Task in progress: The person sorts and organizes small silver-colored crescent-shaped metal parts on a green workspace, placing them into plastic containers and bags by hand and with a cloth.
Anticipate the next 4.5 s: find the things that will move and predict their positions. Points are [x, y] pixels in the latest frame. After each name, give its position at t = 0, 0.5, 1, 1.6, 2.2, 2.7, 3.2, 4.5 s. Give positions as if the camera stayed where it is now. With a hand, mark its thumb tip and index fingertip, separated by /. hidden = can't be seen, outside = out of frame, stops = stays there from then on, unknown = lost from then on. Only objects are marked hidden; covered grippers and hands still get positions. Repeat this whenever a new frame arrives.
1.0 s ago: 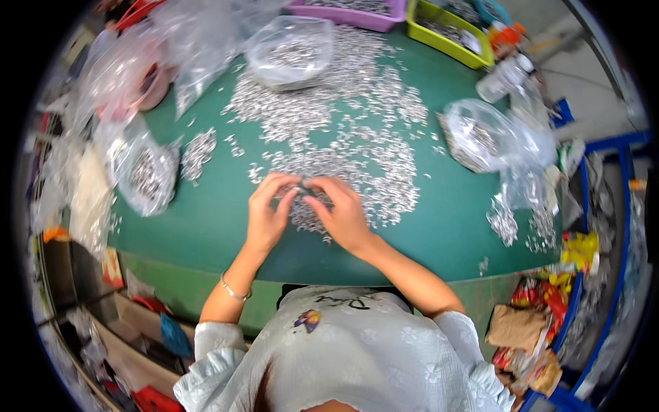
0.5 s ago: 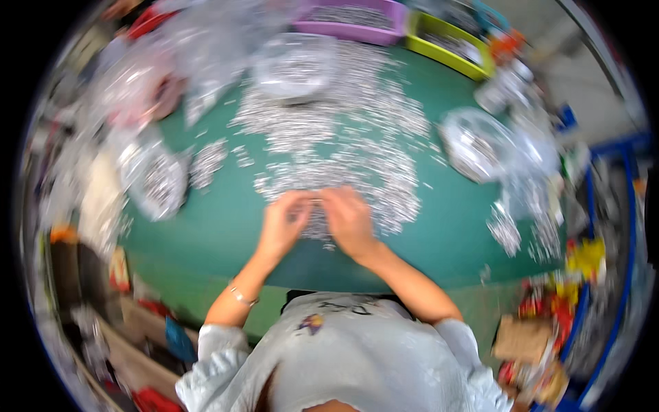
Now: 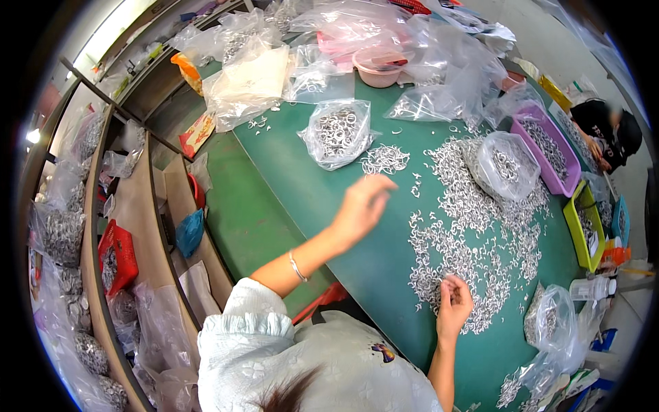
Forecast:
pile of silver crescent-shaped metal parts: [456, 266] [456, 266] [456, 266] [451, 275] [452, 274] [447, 276] [452, 277] [455, 272]
small silver crescent-shaped metal part: [444, 281] [425, 273] [403, 205] hidden hidden hidden hidden hidden
left hand: [383, 197]/[391, 187] [409, 273]/[420, 257] [395, 206]/[395, 203] [431, 283]/[449, 260] [412, 305]/[438, 296] [432, 268]/[437, 260] [433, 258]/[438, 254] [435, 249]/[438, 249]
right hand: [443, 284]/[446, 276] [423, 287]/[428, 276] [431, 308]/[434, 296] outside/[345, 406] [440, 312]/[457, 294] [440, 310]/[454, 294] [469, 314]/[485, 303] [451, 270]/[460, 260]

